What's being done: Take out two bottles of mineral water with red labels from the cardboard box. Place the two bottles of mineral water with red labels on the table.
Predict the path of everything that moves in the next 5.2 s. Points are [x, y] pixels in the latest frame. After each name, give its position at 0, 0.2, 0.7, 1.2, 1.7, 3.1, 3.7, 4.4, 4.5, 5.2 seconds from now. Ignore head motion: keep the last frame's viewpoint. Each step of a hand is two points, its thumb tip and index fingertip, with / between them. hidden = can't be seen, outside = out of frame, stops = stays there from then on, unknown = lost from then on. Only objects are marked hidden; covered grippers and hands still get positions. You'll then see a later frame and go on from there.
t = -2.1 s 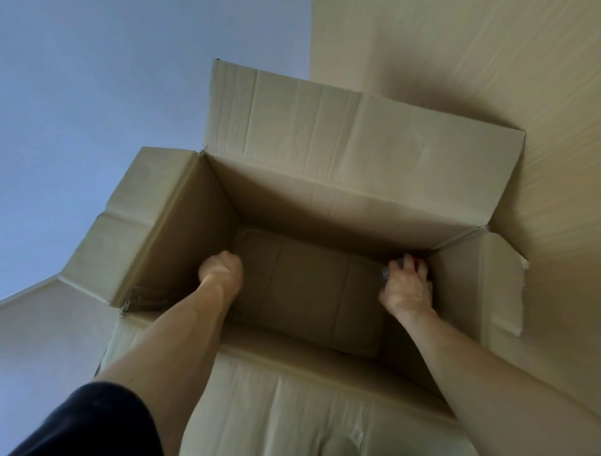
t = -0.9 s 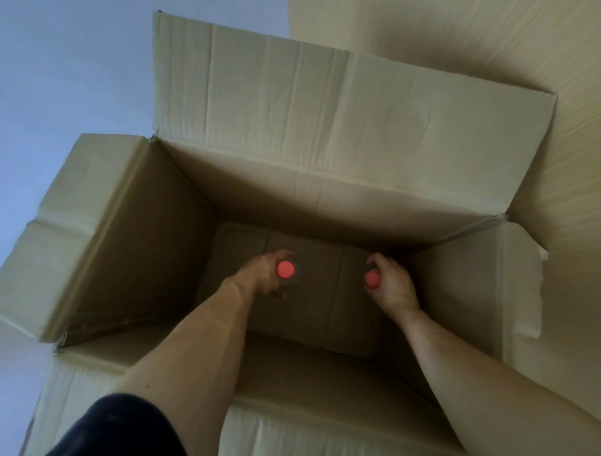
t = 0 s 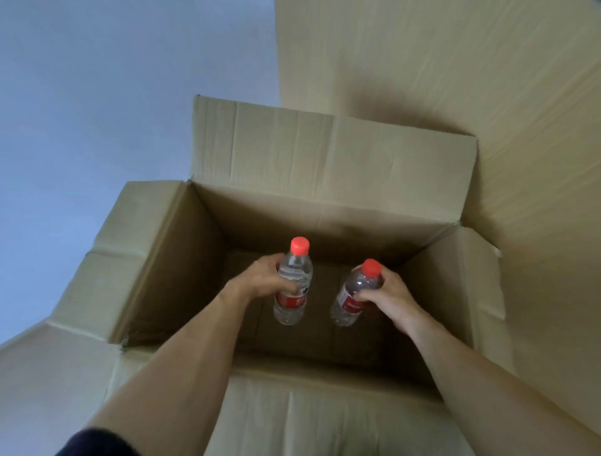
taller red-capped water bottle with red and white label: [293, 286] [287, 272] [258, 243] [228, 284] outside hidden hidden hidden hidden hidden
shorter red-capped water bottle with red label: [354, 295] [353, 287] [352, 257] [311, 262] [89, 446] hidden hidden hidden hidden hidden
left hand: [295, 292]/[301, 270] [292, 271]/[296, 254] [262, 229]/[280, 233] [231, 274]/[243, 254] outside unknown
right hand: [351, 299]/[353, 273] [351, 283]/[351, 255] [358, 216]/[340, 222] [315, 204]/[282, 233] [8, 428]/[17, 442] unknown

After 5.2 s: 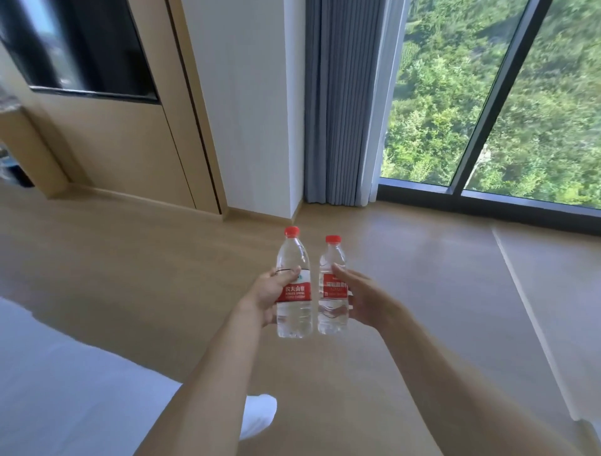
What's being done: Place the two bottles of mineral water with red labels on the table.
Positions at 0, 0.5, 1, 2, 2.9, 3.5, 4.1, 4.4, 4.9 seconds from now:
taller red-capped water bottle with red and white label: [294, 286] [283, 228] [225, 177] [115, 158] [38, 148] outside outside outside outside
shorter red-capped water bottle with red label: [332, 287] [312, 226] [248, 176] [137, 155] [60, 146] [18, 142] outside outside outside
left hand: [303, 272]/[299, 274] [289, 214]/[283, 220] [227, 166]/[224, 170] [114, 149]/[114, 156] [37, 139]/[37, 146] outside outside outside outside
right hand: [328, 269]/[322, 274] [305, 212]/[304, 224] [241, 164]/[242, 174] [128, 147]/[129, 155] [50, 136]/[51, 146] [7, 133]/[8, 144] outside outside outside

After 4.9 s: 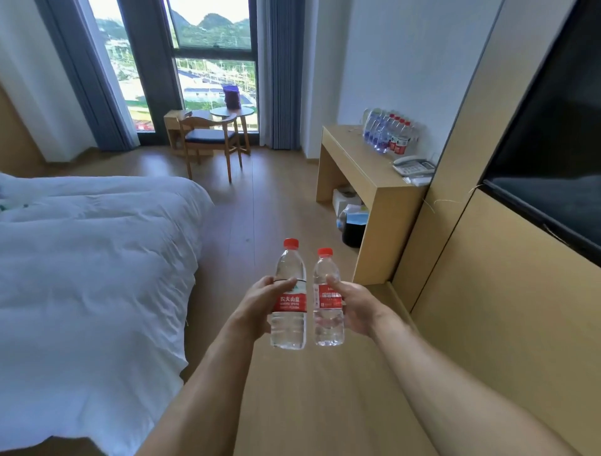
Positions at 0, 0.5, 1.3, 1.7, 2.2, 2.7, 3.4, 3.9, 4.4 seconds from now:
taller red-capped water bottle with red and white label: [289, 298] [276, 231] [285, 173] [285, 154] [293, 140] [308, 129] [358, 127] [373, 130] [377, 139]
shorter red-capped water bottle with red label: [328, 298] [303, 230] [303, 174] [300, 156] [306, 143] [319, 132] [365, 133] [377, 135] [380, 143]
left hand: [298, 284]/[291, 286] [282, 219]/[276, 224] [289, 165]/[286, 170] [288, 148]/[286, 152] [296, 134]/[295, 139] [311, 124]/[310, 128] [362, 122]/[364, 126] [373, 127]/[380, 129] [375, 142]/[382, 137]
right hand: [323, 278]/[314, 291] [300, 212]/[294, 227] [302, 162]/[298, 174] [299, 144]/[297, 155] [307, 133]/[305, 142] [320, 124]/[318, 132] [367, 124]/[366, 132] [377, 130]/[383, 135] [377, 142]/[387, 142]

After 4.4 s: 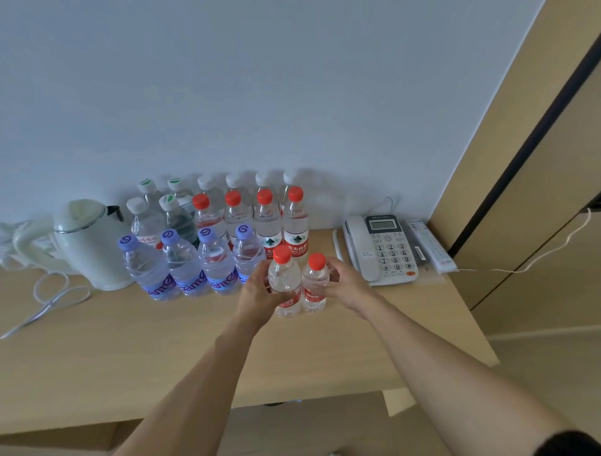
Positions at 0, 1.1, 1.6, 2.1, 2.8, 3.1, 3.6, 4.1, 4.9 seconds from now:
taller red-capped water bottle with red and white label: [285, 284] [285, 284] [280, 262] stops
shorter red-capped water bottle with red label: [315, 286] [314, 283] [313, 282] [312, 279] [306, 256] stops
left hand: [295, 296]/[282, 269] [286, 266]/[281, 246] [284, 242]/[277, 227] [281, 237]/[274, 223] [278, 236]/[274, 222] [280, 235]/[274, 221] [279, 236]/[274, 225] stops
right hand: [309, 292]/[313, 266] [308, 275]/[313, 252] [306, 275]/[313, 251] [305, 273]/[311, 252] [301, 250]/[311, 236] [305, 253]/[312, 237] [304, 253]/[309, 239] [303, 251]/[309, 236] [302, 250]/[308, 234]

